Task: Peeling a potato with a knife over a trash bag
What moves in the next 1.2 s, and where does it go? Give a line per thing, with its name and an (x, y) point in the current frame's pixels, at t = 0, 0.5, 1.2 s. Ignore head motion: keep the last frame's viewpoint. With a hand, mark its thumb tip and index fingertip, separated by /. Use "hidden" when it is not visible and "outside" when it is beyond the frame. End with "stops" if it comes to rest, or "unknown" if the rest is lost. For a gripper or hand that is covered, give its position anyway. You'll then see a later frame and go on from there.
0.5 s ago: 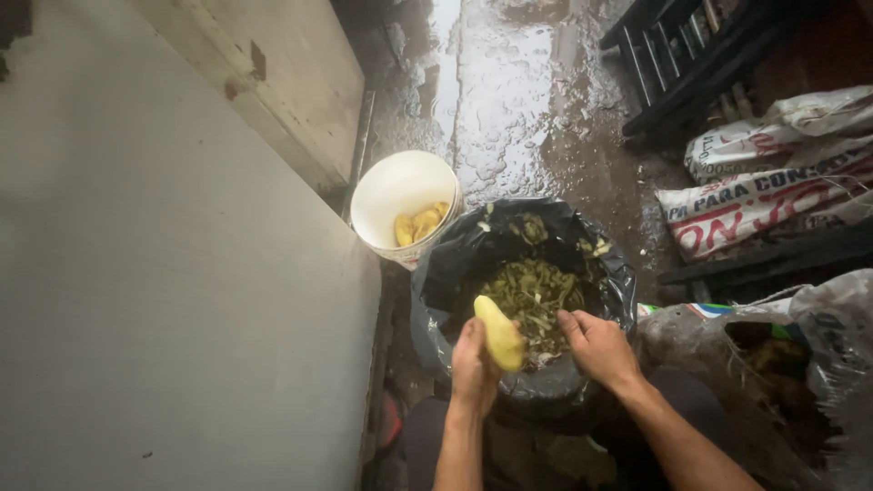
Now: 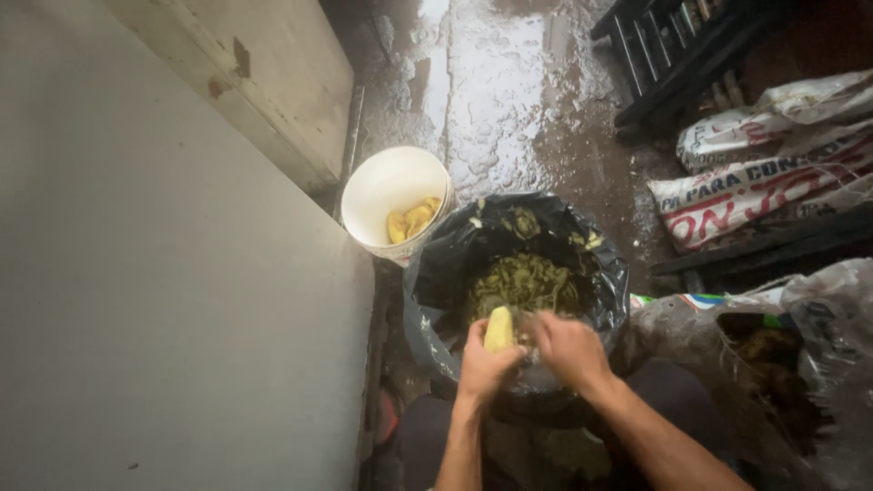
peeled yellow potato: (499, 331) (486, 324) (421, 244)
left hand: (520, 352)/(497, 320) (487, 328)/(493, 315) (411, 225)/(430, 227)

